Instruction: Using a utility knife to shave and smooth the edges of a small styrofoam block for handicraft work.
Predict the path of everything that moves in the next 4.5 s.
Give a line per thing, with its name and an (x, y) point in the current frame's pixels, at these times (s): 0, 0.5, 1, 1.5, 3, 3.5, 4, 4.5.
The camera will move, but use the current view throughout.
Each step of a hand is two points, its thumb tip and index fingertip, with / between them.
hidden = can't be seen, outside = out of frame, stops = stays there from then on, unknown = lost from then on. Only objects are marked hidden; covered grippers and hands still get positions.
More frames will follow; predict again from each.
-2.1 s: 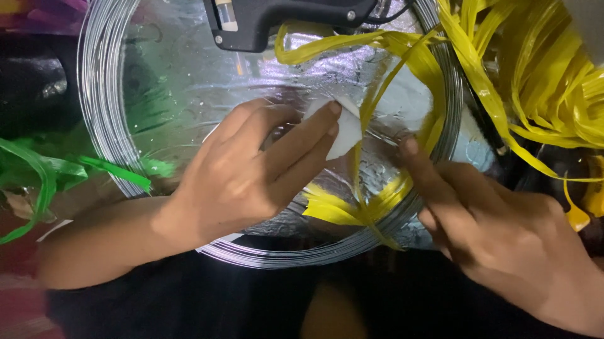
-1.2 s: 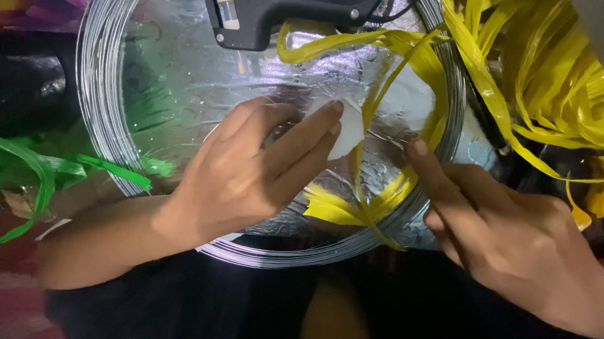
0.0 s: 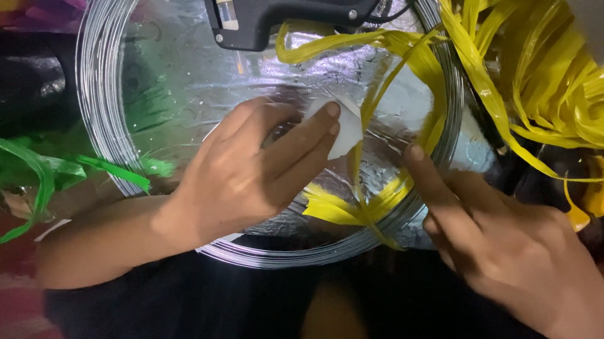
utility knife with cream handle: (408, 153) (400, 148) (397, 147) (393, 156) (381, 141) (382, 140) (383, 141) (403, 150)
left hand: (325, 130)/(328, 131) (326, 133)/(328, 130) (326, 133)/(328, 129) (316, 133)/(312, 125) (316, 140)/(321, 132) (321, 140)/(321, 131) (319, 140)/(324, 131) (323, 139)/(316, 127)
right hand: (443, 213)/(413, 157) (448, 198)/(406, 150) (445, 204)/(404, 149) (445, 220)/(404, 173) (417, 193)/(382, 147) (430, 182)/(381, 146) (432, 189)/(385, 149) (440, 208)/(396, 160)

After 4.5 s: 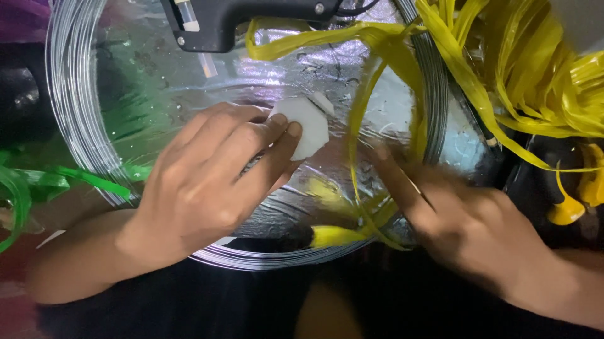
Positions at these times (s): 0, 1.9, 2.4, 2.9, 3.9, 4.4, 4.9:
utility knife with cream handle: (379, 151) hidden hidden (417, 204) stops
small rounded styrofoam block: (301, 127) (182, 199) (190, 184) (182, 178) (316, 160) (316, 150) (280, 147)
small white cup: hidden (203, 151) (207, 150) (202, 150) (267, 158) (274, 149) (253, 136)
thin styrofoam offcut: (323, 103) (295, 94) hidden hidden hidden hidden hidden
left hand: (299, 142)/(288, 130) (184, 213)/(191, 168) (180, 198)/(170, 164) (175, 203)/(174, 134) (277, 189)/(284, 116) (280, 174)/(298, 118) (272, 162)/(250, 101)
right hand: (428, 205)/(380, 158) (338, 88)/(312, 89) unknown

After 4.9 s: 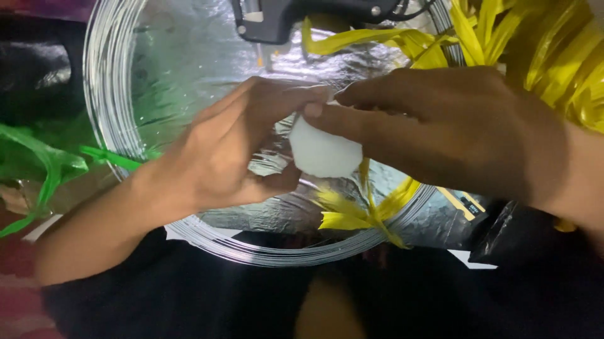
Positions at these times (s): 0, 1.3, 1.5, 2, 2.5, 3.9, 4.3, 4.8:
utility knife with cream handle: (457, 200) (457, 200) (457, 200) (457, 200) (457, 200) (457, 200) (457, 200) (412, 153)
small rounded styrofoam block: (327, 143) (314, 146) (315, 145) (326, 145) (361, 148) (390, 152) (375, 132) (333, 137)
small white cup: (300, 132) (318, 108) (318, 105) (299, 130) (313, 147) (323, 140) (267, 136) (290, 157)
left hand: (311, 158)/(308, 97) (314, 169)/(307, 101) (320, 165)/(307, 98) (318, 147)/(308, 103) (334, 180)/(325, 117) (339, 170)/(328, 113) (284, 190)/(259, 118) (330, 149)/(318, 148)
right hand: (363, 152)/(314, 100) (342, 142)/(327, 139) (365, 131)/(320, 133) (336, 163)/(320, 131) (371, 173)/(365, 140) (401, 179)/(373, 121) (384, 155)/(359, 106) (405, 192)/(440, 152)

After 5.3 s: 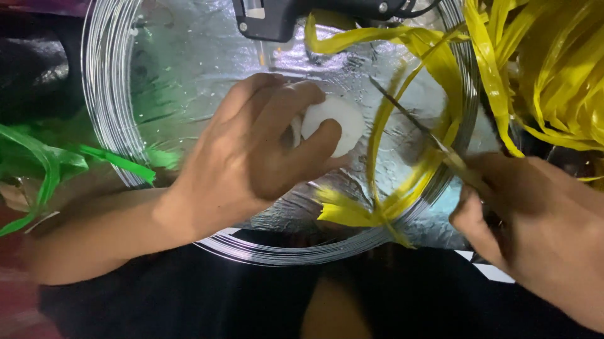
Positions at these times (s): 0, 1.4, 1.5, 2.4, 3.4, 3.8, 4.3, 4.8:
utility knife with cream handle: (444, 151) (419, 149) (421, 147) (424, 150) (414, 153) (413, 153) (405, 146) (409, 148)
left hand: (351, 152)/(319, 134) (340, 119)/(345, 128) (346, 126)/(345, 127) (333, 112)/(345, 129) (348, 120)/(330, 124) (351, 121)/(319, 128) (346, 119)/(333, 125) (347, 121)/(322, 127)
right hand: (462, 192)/(467, 181) (448, 205)/(423, 151) (451, 202)/(425, 149) (450, 207)/(423, 155) (451, 201)/(418, 160) (453, 205)/(416, 159) (451, 205)/(409, 151) (450, 205)/(412, 156)

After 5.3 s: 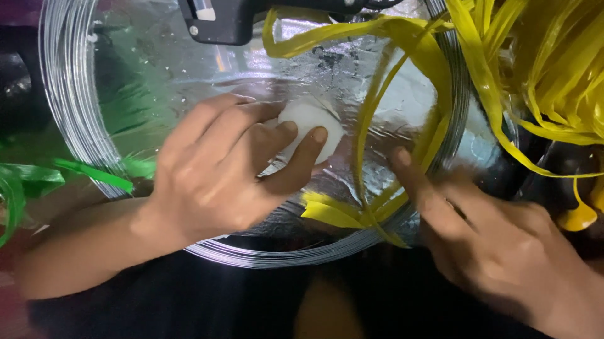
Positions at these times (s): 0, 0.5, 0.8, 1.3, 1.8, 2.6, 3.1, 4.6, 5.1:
utility knife with cream handle: (393, 158) (383, 163) (372, 158) (371, 164) (369, 161) (365, 149) (366, 148) (399, 118) (386, 102)
small rounded styrofoam block: (310, 131) (316, 130) (318, 128) (321, 127) (320, 128) (322, 128) (320, 127) (310, 154) (311, 177)
left hand: (319, 130)/(304, 137) (311, 135)/(324, 134) (323, 141)/(321, 134) (314, 128)/(315, 138) (314, 130)/(319, 138) (322, 134)/(317, 138) (323, 137)/(319, 133) (289, 174)/(309, 151) (297, 204)/(311, 183)
right hand: (434, 212)/(400, 164) (424, 226)/(390, 173) (413, 237)/(375, 155) (411, 227)/(378, 169) (402, 226)/(376, 167) (402, 211)/(384, 159) (401, 209)/(391, 160) (440, 151)/(409, 123) (377, 125)/(391, 113)

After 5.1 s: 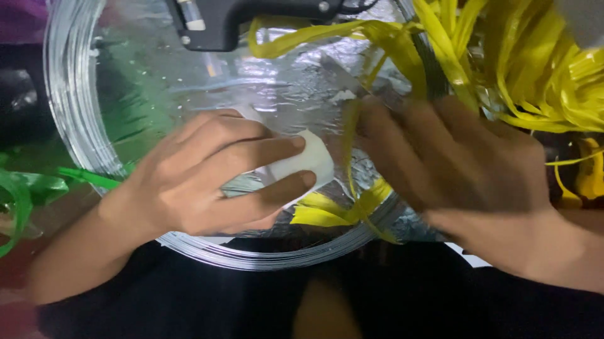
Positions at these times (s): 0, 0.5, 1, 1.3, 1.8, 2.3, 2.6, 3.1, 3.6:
utility knife with cream handle: (370, 98) (388, 118) (449, 144) (415, 126) (409, 106) (425, 97) (443, 118) (441, 106) (402, 110)
small rounded styrofoam block: (300, 165) (314, 156) (287, 144) (287, 144) (287, 144) (287, 144) (287, 144) (287, 144) (287, 123)
left hand: (291, 196)/(303, 174) (321, 173)/(342, 155) (317, 177)/(301, 163) (324, 221)/(313, 208) (320, 179)/(302, 200) (327, 168)/(320, 184) (329, 173)/(319, 183) (326, 176)/(316, 180) (320, 160)/(309, 137)
right hand: (363, 120)/(375, 108) (408, 159)/(427, 130) (477, 183)/(503, 225) (451, 168)/(455, 107) (451, 137)/(450, 121) (496, 157)/(458, 94) (487, 181)/(453, 114) (512, 151)/(471, 95) (437, 151)/(419, 102)

